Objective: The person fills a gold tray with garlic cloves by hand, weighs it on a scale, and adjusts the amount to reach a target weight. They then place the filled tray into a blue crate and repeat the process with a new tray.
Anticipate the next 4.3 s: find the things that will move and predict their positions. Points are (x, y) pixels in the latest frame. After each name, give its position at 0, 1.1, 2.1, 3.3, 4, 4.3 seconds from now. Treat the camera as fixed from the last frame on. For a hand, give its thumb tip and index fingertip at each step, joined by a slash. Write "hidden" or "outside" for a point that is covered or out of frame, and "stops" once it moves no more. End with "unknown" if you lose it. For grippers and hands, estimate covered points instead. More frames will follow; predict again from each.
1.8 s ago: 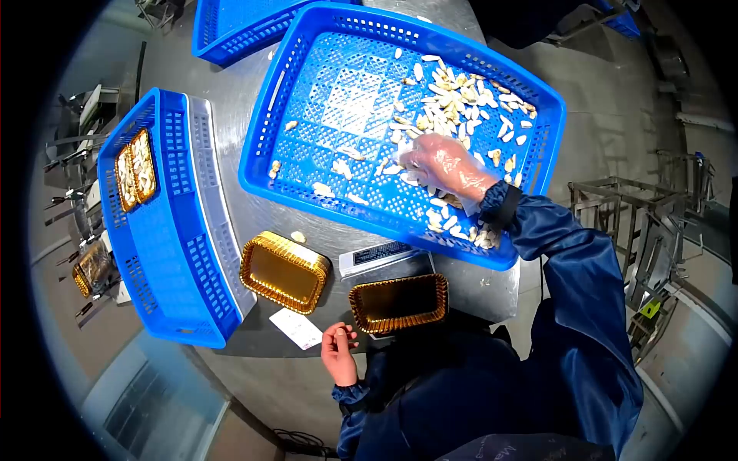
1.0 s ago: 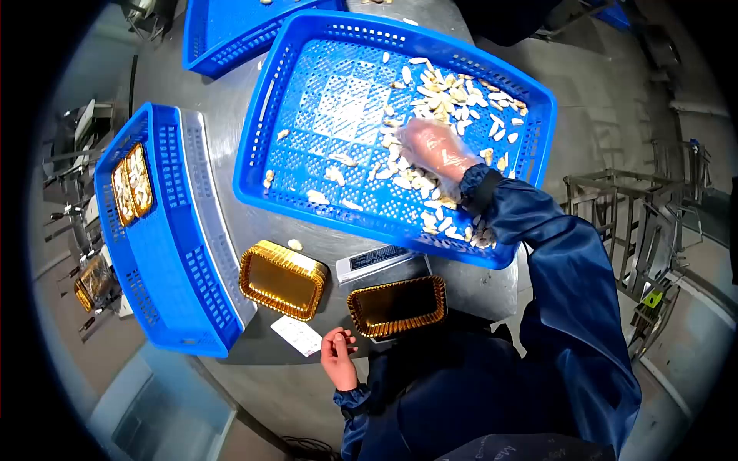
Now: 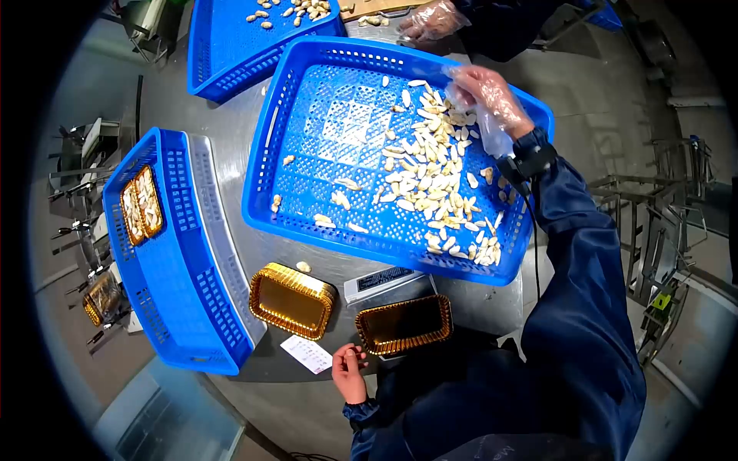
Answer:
handful of garlic cloves: hidden (435, 188) (403, 327) hidden hidden hidden
left hand: (349, 347)/(351, 343) (355, 380)/(357, 373) (394, 357)/(398, 352) (389, 364)/(394, 358) (391, 362)/(395, 354) (391, 359)/(394, 348)
right hand: (456, 72)/(457, 85) (434, 196)/(426, 185) (452, 210)/(467, 167) (437, 330)/(434, 313) (404, 351)/(406, 344) (435, 334)/(439, 329)

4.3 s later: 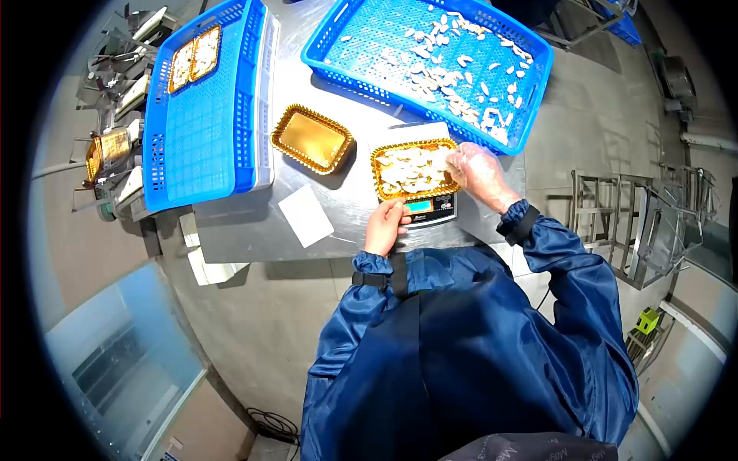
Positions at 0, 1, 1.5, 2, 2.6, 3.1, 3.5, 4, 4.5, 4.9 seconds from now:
left hand: (399, 199)/(403, 196) (394, 198)/(401, 200) (392, 200)/(398, 198) (400, 196)/(389, 176) (396, 187)/(383, 171) (366, 191)/(365, 183) (364, 193)/(360, 182) (371, 188)/(367, 180) (376, 188)/(371, 184) (377, 189)/(373, 185)
right hand: (449, 164)/(453, 161) (462, 130)/(461, 131) (446, 168)/(447, 164) (429, 170)/(433, 163) (420, 161)/(426, 155) (463, 105)/(463, 105) (433, 137)/(433, 135) (404, 155)/(407, 153) (397, 175)/(389, 164) (392, 173)/(384, 152)

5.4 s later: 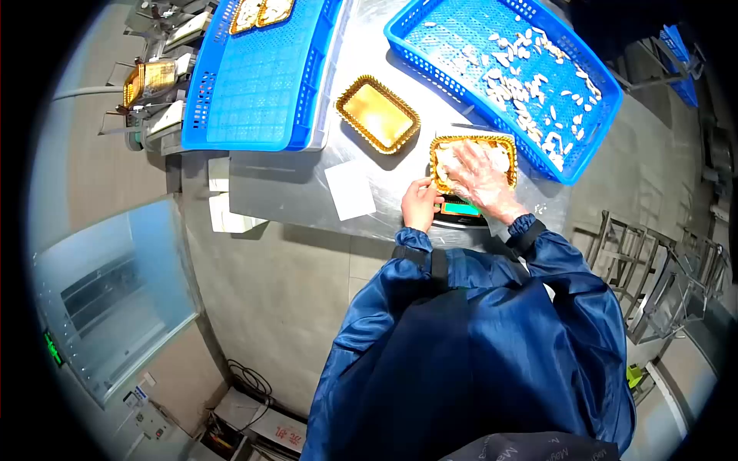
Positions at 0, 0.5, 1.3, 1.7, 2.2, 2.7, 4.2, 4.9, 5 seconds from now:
gold plastic tray: (473, 165) (471, 164) (473, 163) (471, 163) (472, 162) (472, 162) (466, 155) (256, 19) (280, 3)
left hand: (434, 183)/(431, 177) (433, 181)/(430, 176) (432, 180)/(431, 177) (436, 183)/(427, 163) (432, 181)/(429, 171) (433, 179)/(430, 172) (426, 181)/(425, 177) (237, 178)/(245, 175) (223, 181)/(231, 177)
right hand: (454, 183)/(448, 160) (476, 174)/(475, 149) (499, 186)/(498, 169) (492, 179)/(492, 156) (457, 189)/(447, 172) (462, 194)/(450, 178) (507, 153)/(509, 156) (277, 42)/(283, 39) (285, 25)/(291, 26)

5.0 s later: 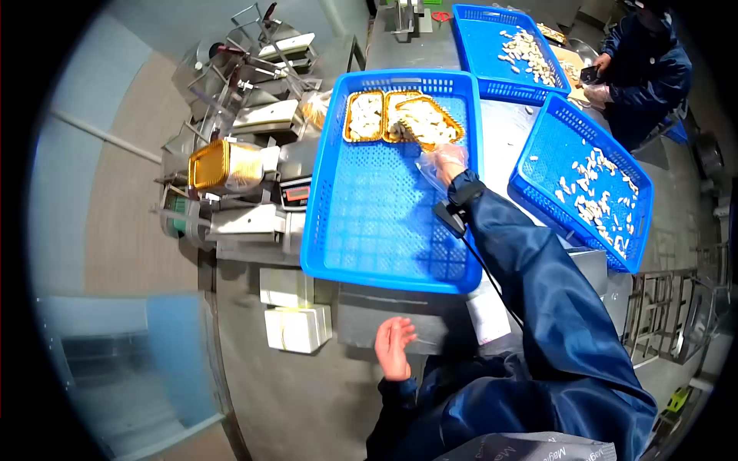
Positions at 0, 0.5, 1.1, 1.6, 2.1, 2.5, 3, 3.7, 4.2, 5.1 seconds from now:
gold plastic tray: (428, 123) (448, 116) stops
gold plastic tray: (511, 248) (511, 248) (518, 244) (530, 248) (563, 303) (592, 296) (594, 301) (590, 303) (592, 303) (601, 267)
gold plastic tray: hidden hidden hidden (530, 251) (566, 306) (596, 297) (600, 303) (596, 305) (599, 305) (560, 305)
left hand: (395, 321)/(399, 316) (388, 298)/(396, 296) (516, 315)/(518, 314) (532, 312)/(523, 301) (576, 292)/(548, 274) (610, 286)/(583, 275) (615, 291)/(591, 282) (616, 291)/(592, 284) (617, 294)/(591, 281) (556, 296)/(562, 282)
right hand: (432, 149)/(435, 151) (482, 138)/(475, 138) (517, 269)/(519, 268) (550, 256)/(553, 249) (597, 304)/(589, 314) (625, 295)/(618, 306) (628, 302)/(628, 309) (625, 308)/(624, 318) (628, 309)/(624, 319) (626, 281)/(627, 272)

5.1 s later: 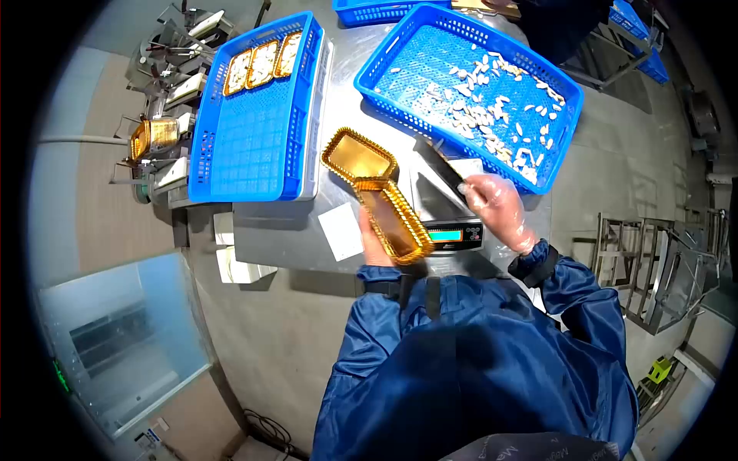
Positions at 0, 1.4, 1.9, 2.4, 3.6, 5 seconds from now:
gold plastic tray: (445, 175) (454, 202) (449, 197) (449, 196) stops
gold plastic tray: (393, 220) (359, 161) stops
handful of garlic cloves: hidden (468, 143) (459, 139) (466, 160) (447, 196) hidden
left hand: (363, 205)/(382, 191) (410, 209)/(410, 211) (412, 209)/(407, 208) (411, 203)/(405, 197) (438, 267)/(423, 272) (428, 241)/(423, 237)
right hand: (464, 189)/(466, 177) (496, 152)/(473, 129) (477, 138)/(457, 127) (463, 145)/(458, 136) (498, 145)/(483, 141) (504, 145)/(505, 145)

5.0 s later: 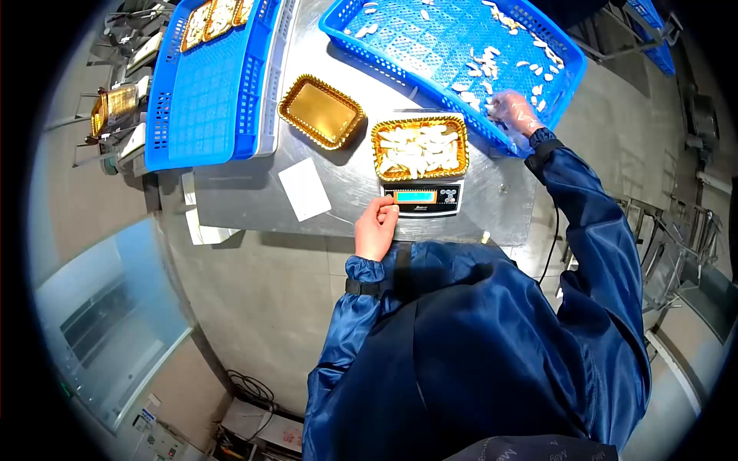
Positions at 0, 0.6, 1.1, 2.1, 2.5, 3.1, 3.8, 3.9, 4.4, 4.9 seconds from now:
left hand: (395, 204)/(390, 199) (404, 202)/(400, 195) (399, 203)/(396, 197) (399, 198)/(397, 193) (396, 200)/(394, 193) (393, 199)/(389, 194) (406, 202)/(403, 184) (414, 200)/(410, 178) (411, 190)/(410, 180) (417, 192)/(416, 181)
right hand: (491, 101)/(492, 101) (508, 104)/(505, 103) (529, 95)/(510, 93) (492, 103)/(493, 99) (495, 111)/(491, 110) (480, 225)/(492, 222) (450, 139)/(450, 133) (433, 153)/(434, 144) (419, 155)/(423, 149) (414, 169)/(416, 164)

